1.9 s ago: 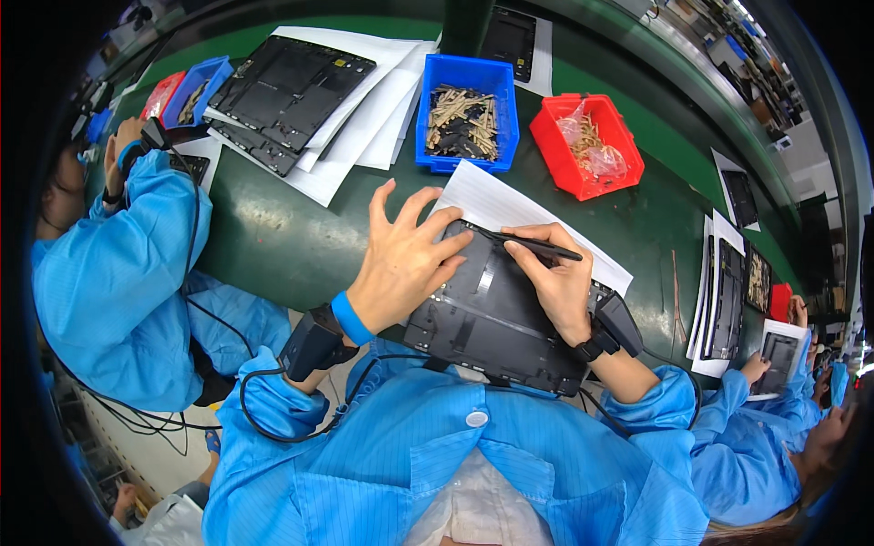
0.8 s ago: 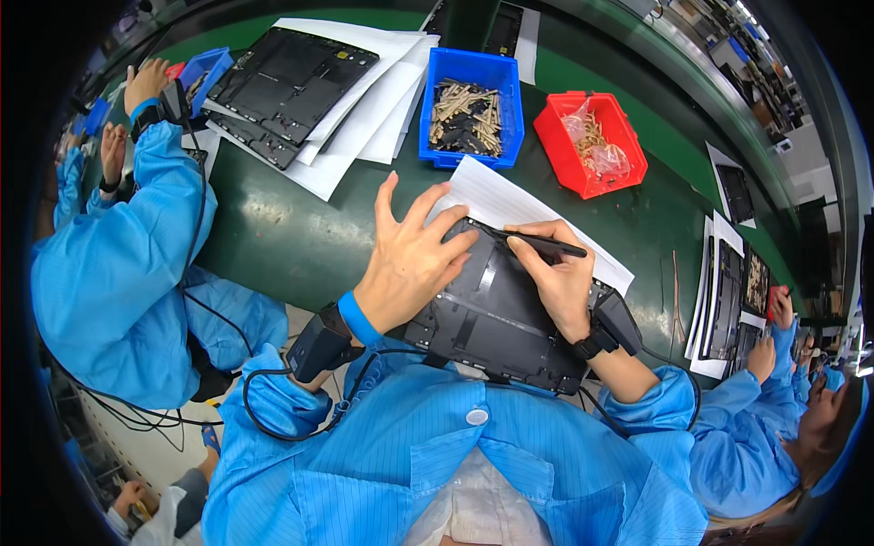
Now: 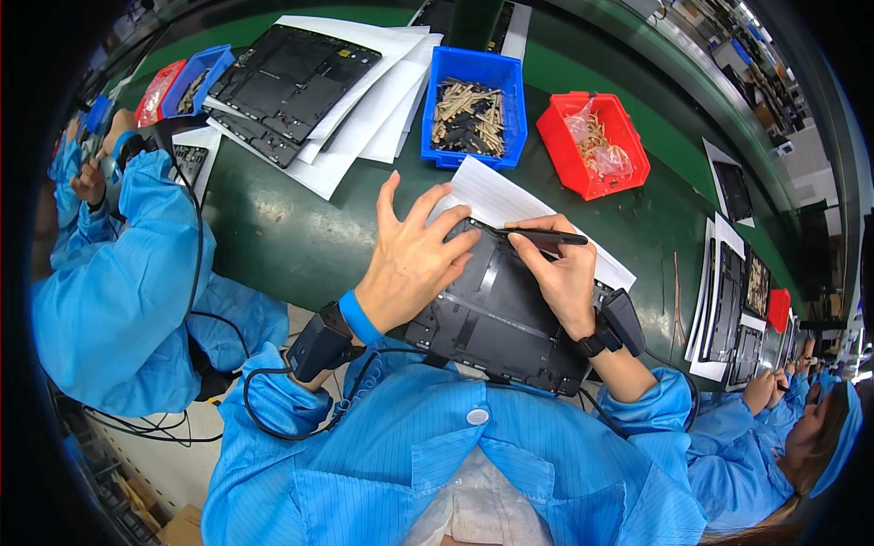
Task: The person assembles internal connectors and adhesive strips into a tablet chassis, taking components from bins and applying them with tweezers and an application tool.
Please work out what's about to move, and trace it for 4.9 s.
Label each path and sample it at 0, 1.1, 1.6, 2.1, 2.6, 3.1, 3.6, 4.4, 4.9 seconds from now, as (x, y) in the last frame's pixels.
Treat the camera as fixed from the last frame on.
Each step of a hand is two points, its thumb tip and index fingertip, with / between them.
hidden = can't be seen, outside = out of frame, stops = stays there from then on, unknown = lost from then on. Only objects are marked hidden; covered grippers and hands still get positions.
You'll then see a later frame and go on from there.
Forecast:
black tweezers: (544, 235) (566, 244) (558, 246) (558, 245) (557, 245) (553, 248) (577, 260) (568, 260) (565, 263)
right hand: (514, 238)/(517, 226) (534, 245)/(540, 229) (530, 250)/(534, 235) (531, 246)/(533, 235) (531, 245)/(533, 236) (529, 250)/(534, 236) (548, 259)/(554, 246) (543, 258)/(547, 246) (541, 260)/(547, 247)

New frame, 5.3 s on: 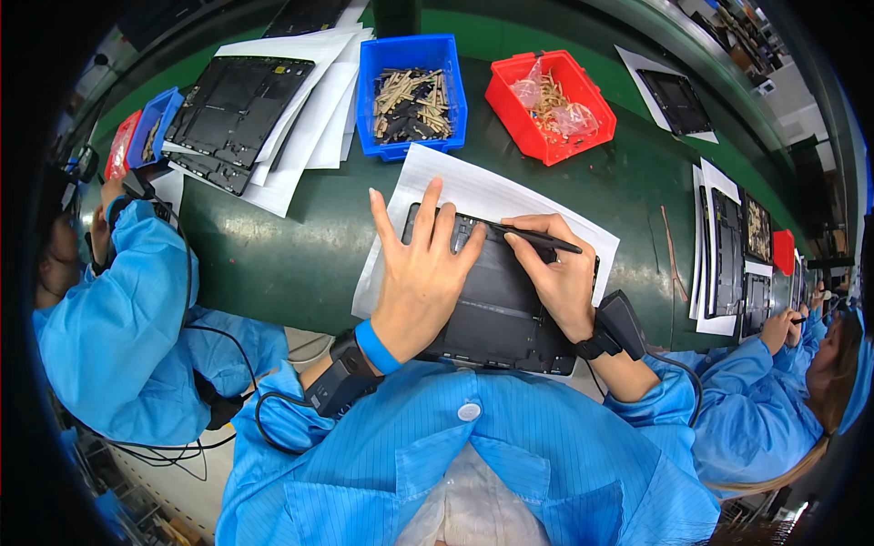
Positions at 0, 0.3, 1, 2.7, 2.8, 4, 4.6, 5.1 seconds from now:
black tweezers: (538, 238) (537, 239) (537, 239) (509, 267) (509, 267) (533, 255) (533, 255) (534, 221)
left hand: (455, 258)/(476, 230) (459, 258)/(476, 230) (440, 256)/(472, 231) (485, 223)/(491, 215) (485, 223)/(492, 217) (551, 42)/(559, 31) (479, 221)/(478, 216) (443, 196)/(448, 185)
right hand: (511, 238)/(515, 222) (512, 238)/(514, 223) (511, 239)/(514, 224) (502, 278)/(503, 267) (500, 280)/(501, 269) (508, 248)/(516, 239) (509, 248)/(518, 237) (523, 221)/(515, 205)

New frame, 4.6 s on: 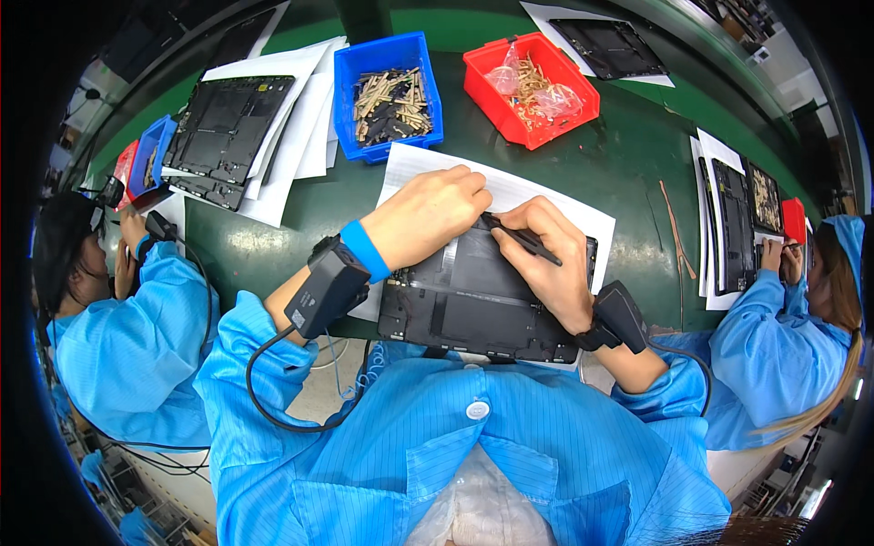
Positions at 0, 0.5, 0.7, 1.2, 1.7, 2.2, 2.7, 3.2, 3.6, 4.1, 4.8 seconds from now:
black tweezers: (526, 242) (523, 207) (500, 200) (494, 199) (472, 231) (461, 220) (470, 220) (539, 244) (544, 247) (521, 229) (550, 211)
left hand: (469, 213)/(467, 208) (428, 191)/(432, 180) (439, 244)/(461, 219) (448, 247)/(464, 220) (429, 244)/(451, 217) (425, 252)/(439, 215) (417, 214)/(419, 197) (436, 211)/(432, 206) (426, 198)/(431, 192) (452, 210)/(453, 204) (450, 203)/(455, 195)
right hand: (501, 236)/(509, 225) (512, 208)/(502, 192) (478, 204)/(480, 196) (480, 211)/(482, 200) (480, 222)/(477, 208) (461, 221)/(462, 206) (469, 216)/(468, 203) (530, 240)/(530, 225) (538, 247)/(539, 230) (519, 229)/(520, 215) (536, 215)/(547, 188)

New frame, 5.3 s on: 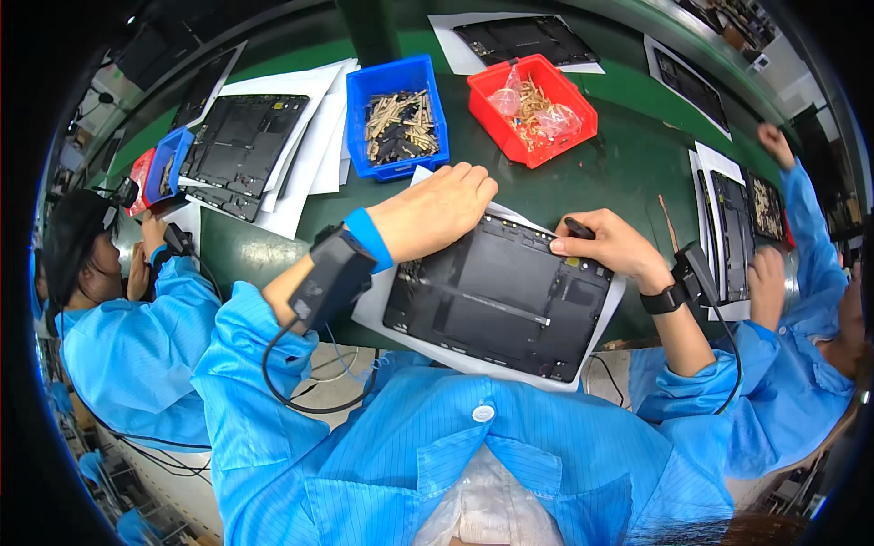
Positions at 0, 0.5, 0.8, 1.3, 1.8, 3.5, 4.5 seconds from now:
black tweezers: (578, 228) (622, 180) (624, 176) (646, 193) hidden hidden (622, 208)
black tablet chassis: (498, 293) (523, 253) (533, 240) (526, 245) (671, 31) hidden (540, 35)
white protective sheet: (512, 214) (512, 354) (528, 328) (550, 149) (638, 34) hidden (555, 43)
black tablet chassis: (526, 41) (526, 41) (526, 41) (526, 41) (516, 50) (542, 51) (500, 295)
white protective sheet: (451, 40) (451, 40) (451, 40) (451, 40) (472, 24) outside (445, 209)
left hand: (473, 210)/(478, 195) (461, 162)/(465, 179) (465, 148)/(467, 168) (507, 122)/(504, 133) (460, 49)/(457, 48) (405, 28)/(417, 25) (383, 93)/(371, 89)
right hand: (550, 252)/(562, 250) (586, 205)/(568, 203) (589, 194)/(568, 195) (613, 218)/(593, 211) (693, 78)/(684, 76) (679, 68)/(645, 62) (591, 202)/(585, 181)

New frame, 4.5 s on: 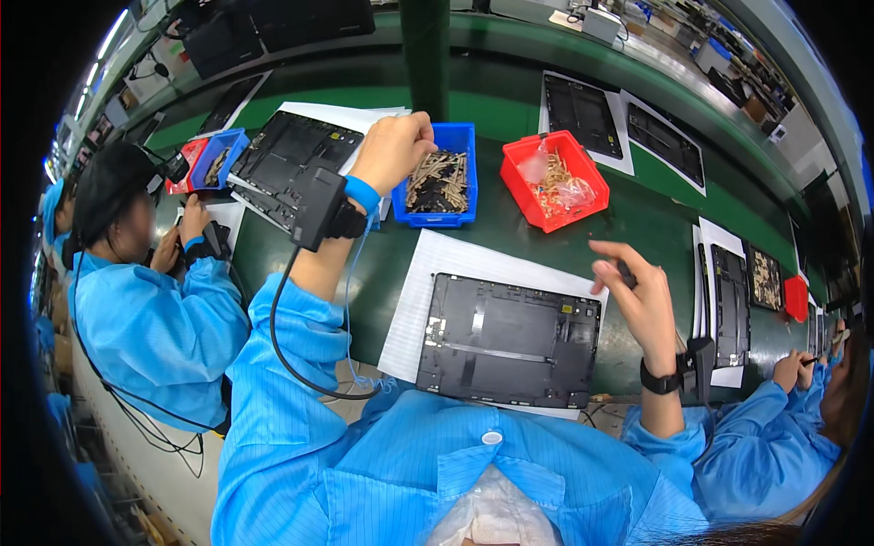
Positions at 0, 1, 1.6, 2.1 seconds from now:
black tweezers: (623, 273) (496, 143) (531, 173) (533, 185)
small adhesive strip: hidden (456, 160) (466, 163) (472, 185)
left hand: (430, 145)/(420, 139) (447, 142)/(447, 143) (442, 145)/(446, 149) (449, 178)/(452, 168)
right hand: (596, 266)/(593, 247) (451, 155)/(457, 159) (490, 168)/(479, 183) (491, 185)/(489, 192)

